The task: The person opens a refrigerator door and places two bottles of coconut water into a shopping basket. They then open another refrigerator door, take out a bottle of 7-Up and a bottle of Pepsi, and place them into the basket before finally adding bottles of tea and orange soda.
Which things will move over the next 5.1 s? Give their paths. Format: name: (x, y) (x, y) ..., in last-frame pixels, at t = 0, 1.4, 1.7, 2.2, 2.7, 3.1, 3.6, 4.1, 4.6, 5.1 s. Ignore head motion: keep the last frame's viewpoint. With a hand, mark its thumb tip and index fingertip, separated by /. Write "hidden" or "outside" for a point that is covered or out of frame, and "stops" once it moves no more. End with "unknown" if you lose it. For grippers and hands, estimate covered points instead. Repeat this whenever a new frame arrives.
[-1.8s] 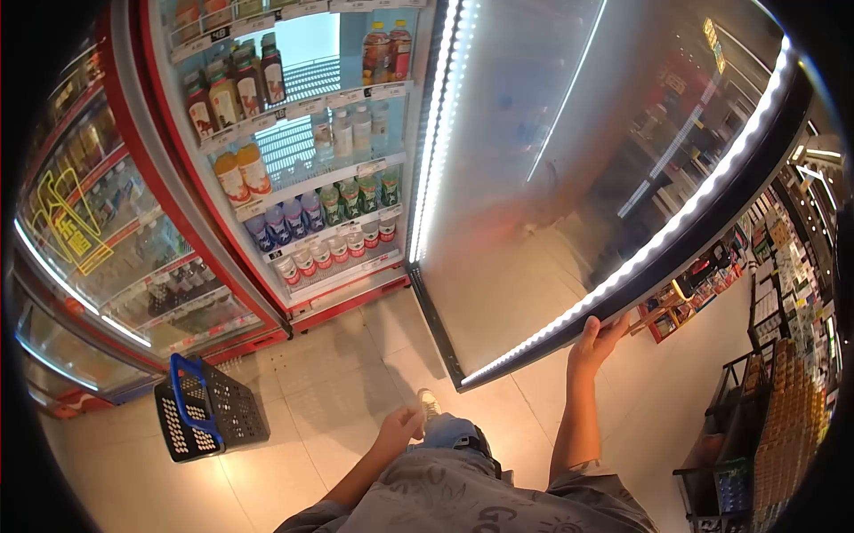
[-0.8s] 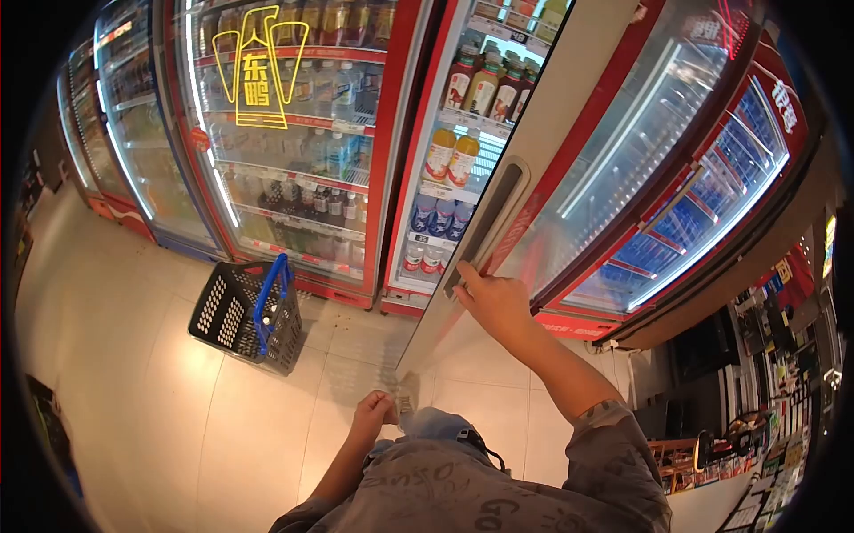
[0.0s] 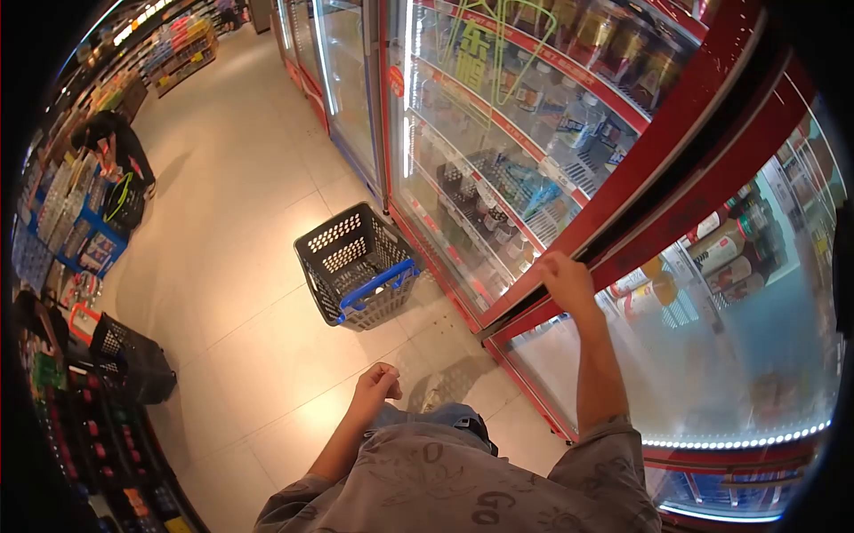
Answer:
glass refrigerator door with yellow neon logo: (500, 100) (500, 100) (500, 100) (500, 100) (500, 100) (500, 100) (500, 100) (500, 100) (494, 93) (476, 95)
black shopping basket with blue handle: (358, 266) (352, 257) (336, 237) (318, 219) (311, 192) (306, 175) (303, 165) stops
left hand: (394, 371)/(396, 376) (337, 250)/(337, 257) (318, 221)/(319, 231) (304, 183)/(302, 194) (282, 155)/(282, 165) (276, 140)/(274, 150) (278, 130)/(276, 138) (291, 122)/(290, 125) (318, 102)/(321, 105) (303, 106)/(306, 110)
right hand: (540, 267)/(547, 261) (363, 247)/(359, 243) (347, 215)/(342, 213) (323, 188)/(321, 188) (302, 163)/(300, 161) (299, 147)/(301, 135) (349, 84)/(359, 76) (365, 33)/(378, 29) (370, 27)/(373, 33) (356, 35)/(351, 38)

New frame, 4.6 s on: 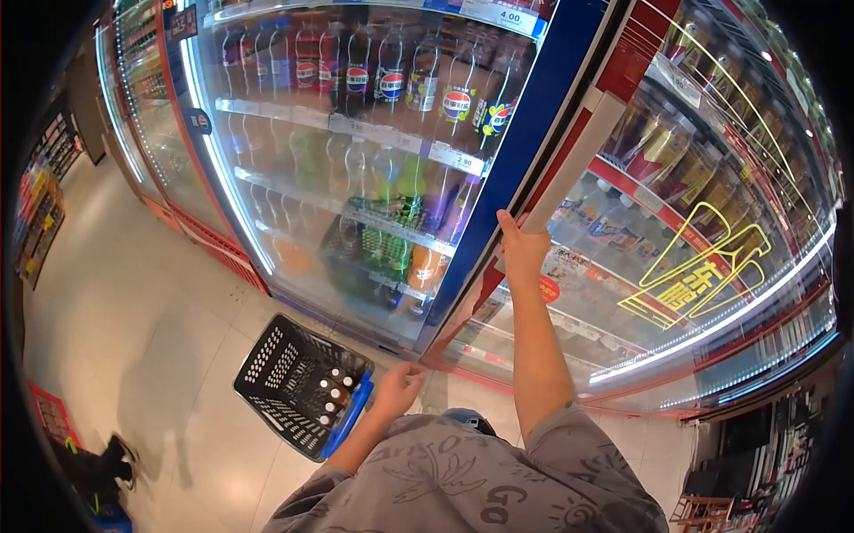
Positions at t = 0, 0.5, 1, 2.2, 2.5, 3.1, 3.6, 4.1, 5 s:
glass refrigerator door with yellow neon logo: (657, 286) (658, 305) (662, 350) (693, 468) (696, 474) stops
left hand: (422, 376)/(420, 371) (400, 395)/(400, 393) (435, 470)/(435, 454) outside outside (543, 476)/(546, 470) (577, 407)/(578, 404) (573, 391)/(572, 388) unknown
right hand: (500, 213)/(511, 228) (507, 254)/(513, 271) (511, 401)/(519, 419) outside outside (615, 527)/(629, 526) (624, 413)/(636, 405) (644, 346)/(652, 336) (704, 304)/(718, 301)

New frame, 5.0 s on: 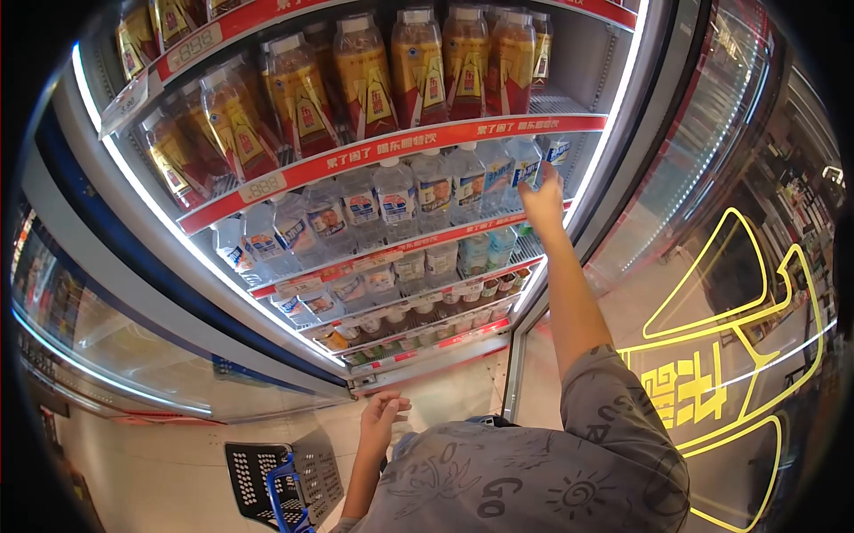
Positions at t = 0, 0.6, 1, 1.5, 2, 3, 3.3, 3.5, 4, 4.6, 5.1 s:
light blue coconut water bottle: (499, 245) (499, 245) (499, 245) (502, 244) (502, 243) (508, 249) (505, 295) (489, 329) (455, 363) (388, 396) (342, 421)
right hand: (522, 184)/(546, 163) (550, 207)/(557, 196) (529, 236)/(529, 232) (490, 240)/(505, 215) (492, 241)/(514, 218) (498, 260)/(522, 240) (512, 288)/(528, 276) (522, 300)/(502, 290) (490, 318)/(444, 307) (391, 368)/(390, 342) (471, 247)/(499, 232)

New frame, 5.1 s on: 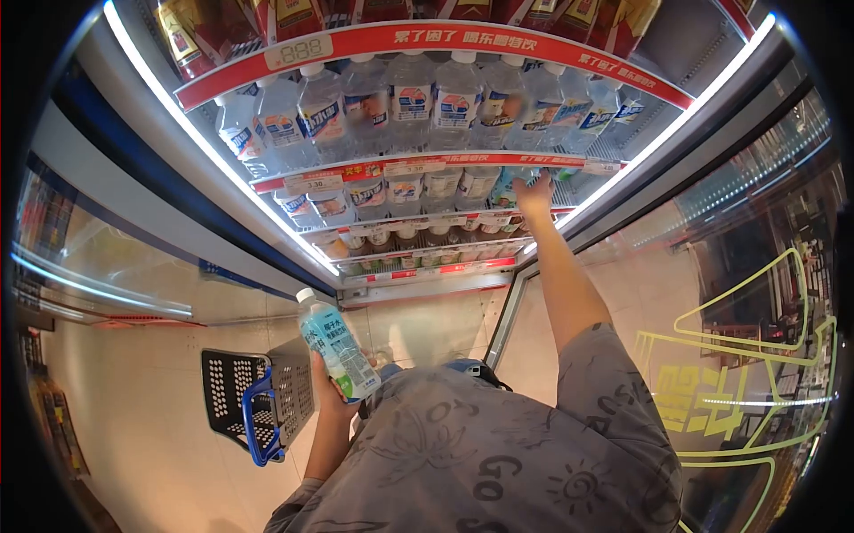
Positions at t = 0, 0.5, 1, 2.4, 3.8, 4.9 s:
light blue coconut water bottle: (338, 348) (350, 351) (361, 342) (378, 360) (386, 364) (268, 393)
light blue coconut water bottle: (507, 187) (504, 189) (532, 202) (497, 307) (480, 326) (340, 335)
left hand: (311, 351)/(348, 337) (324, 356)/(361, 342) (332, 344)/(371, 334) (348, 361)/(393, 354) (355, 364)/(403, 361) (255, 406)/(287, 388)
right hand: (514, 178)/(545, 171) (502, 164)/(532, 155) (537, 203)/(547, 201) (533, 273)/(472, 258) (522, 293)/(455, 278) (324, 348)/(318, 309)

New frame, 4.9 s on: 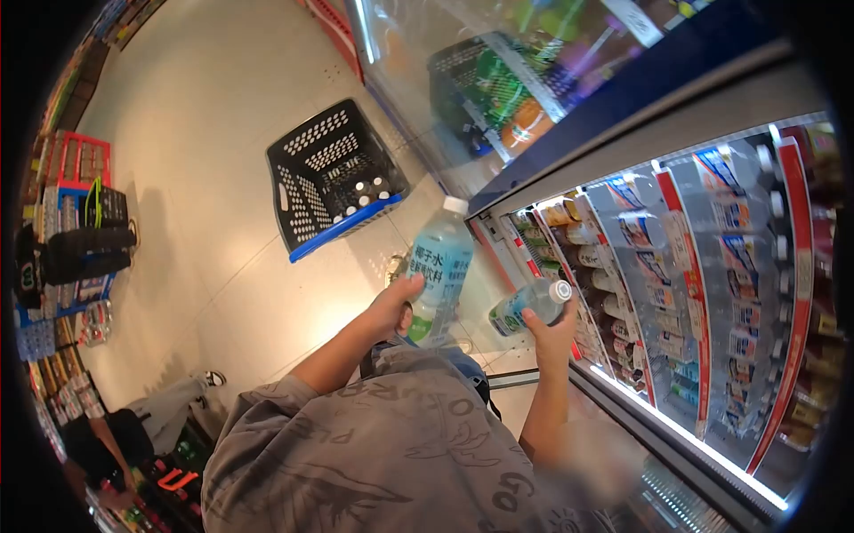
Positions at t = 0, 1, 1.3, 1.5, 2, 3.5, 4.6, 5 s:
light blue coconut water bottle: (436, 273) (279, 214) (286, 216) (288, 223) (294, 240) (308, 232) (336, 224) (338, 217)
light blue coconut water bottle: (528, 308) (336, 183) (345, 197) (344, 200) (351, 210) stops
left hand: (417, 274)/(448, 286) (270, 217)/(297, 218) (274, 220)/(304, 222) (276, 225)/(307, 229) (281, 243)/(313, 248) (297, 233)/(324, 241) (320, 250)/(322, 244) (321, 252)/(321, 244)
right hand: (525, 314)/(555, 283) (325, 187)/(329, 171) (335, 200)/(337, 184) (335, 205)/(337, 188) (341, 217)/(344, 200) (344, 212)/(350, 207) (340, 227)/(338, 225) (341, 221)/(336, 216)

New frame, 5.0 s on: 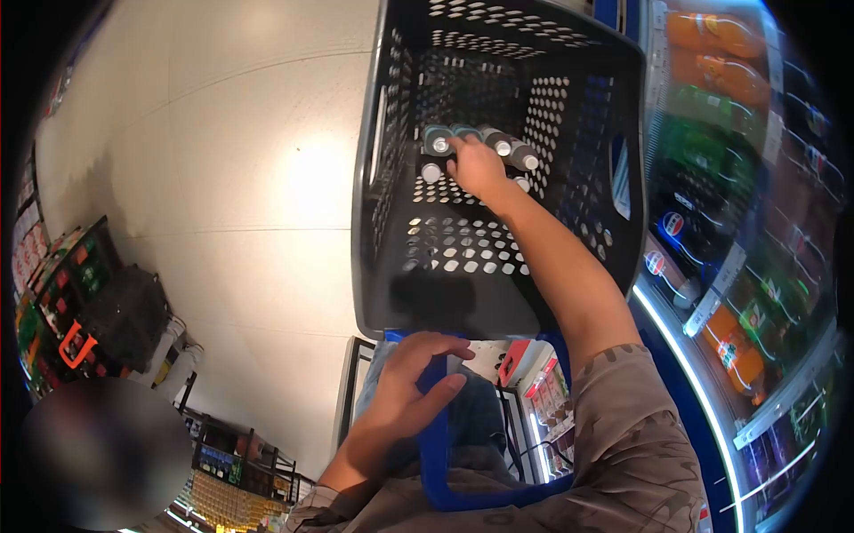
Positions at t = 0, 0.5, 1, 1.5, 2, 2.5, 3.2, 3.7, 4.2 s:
black shopping basket with blue handle: (494, 171) (533, 196) (529, 160) (522, 91) (520, 66) stops
left hand: (461, 381)/(463, 346) outside/(555, 523) (573, 502)/(541, 497) (623, 498)/(588, 473) (595, 504)/(594, 494) (547, 526)/(534, 519) (563, 520)/(548, 517) outside outside
right hand: (454, 162)/(451, 143) (592, 477)/(606, 448) outside outside outside outside outside outside outside

